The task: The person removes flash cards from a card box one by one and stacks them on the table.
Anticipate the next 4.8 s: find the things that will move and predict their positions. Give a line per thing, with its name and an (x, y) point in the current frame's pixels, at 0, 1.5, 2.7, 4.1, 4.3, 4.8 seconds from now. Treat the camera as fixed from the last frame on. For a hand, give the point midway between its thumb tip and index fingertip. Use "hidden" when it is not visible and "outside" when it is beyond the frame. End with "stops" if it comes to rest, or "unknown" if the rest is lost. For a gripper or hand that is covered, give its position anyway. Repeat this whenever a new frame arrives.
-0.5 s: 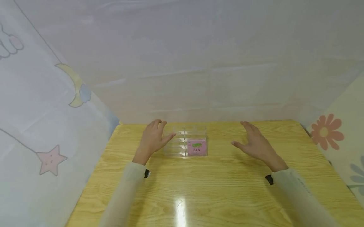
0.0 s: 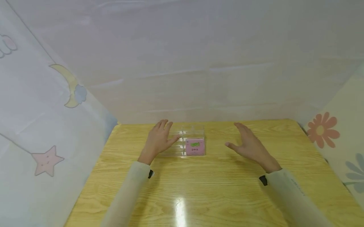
right hand: (234, 133) (216, 136) (204, 143) (196, 147) stops

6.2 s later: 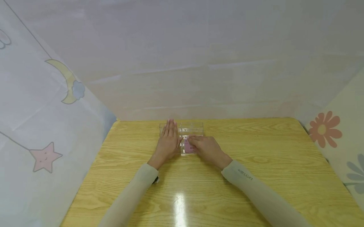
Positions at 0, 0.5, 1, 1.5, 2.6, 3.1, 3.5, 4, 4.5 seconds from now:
pink pea flash card: (191, 146) (191, 146) (191, 146) (192, 146) (192, 145) (193, 144) (194, 144) (196, 142) (200, 143)
right hand: (193, 144) (193, 144) (193, 145) (192, 145) (194, 142) (195, 141) (195, 140) (200, 136) (205, 135)

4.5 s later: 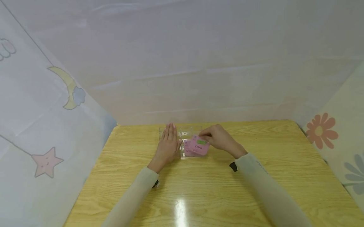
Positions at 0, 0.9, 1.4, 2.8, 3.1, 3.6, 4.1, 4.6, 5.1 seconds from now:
pink pea flash card: (199, 146) (211, 151) (216, 153) (223, 159) stops
right hand: (204, 138) (218, 142) (222, 143) (227, 149) (226, 149) (224, 150) stops

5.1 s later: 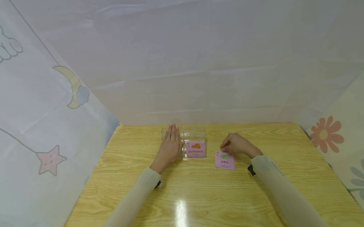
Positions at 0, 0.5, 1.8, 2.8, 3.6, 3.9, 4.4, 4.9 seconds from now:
right hand: (226, 150) (225, 148) (219, 145) (213, 144) (204, 145) (202, 146) (199, 149) (197, 149)

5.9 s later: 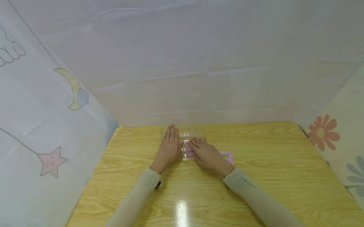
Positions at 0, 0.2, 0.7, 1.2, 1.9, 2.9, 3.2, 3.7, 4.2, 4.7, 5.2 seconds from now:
right hand: (195, 149) (195, 149) (195, 149) (196, 149) (196, 147) (195, 146) (194, 147) (195, 148) (195, 147) (196, 143) (197, 140)

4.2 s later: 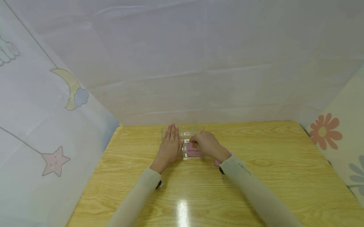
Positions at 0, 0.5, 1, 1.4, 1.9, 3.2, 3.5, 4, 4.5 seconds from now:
pink pumpkin flash card: (195, 149) (195, 148) (195, 144) (198, 143) (203, 144) (225, 154) (226, 156) stops
right hand: (195, 146) (195, 142) (196, 139) (201, 136) (207, 137) (227, 143) (227, 146) stops

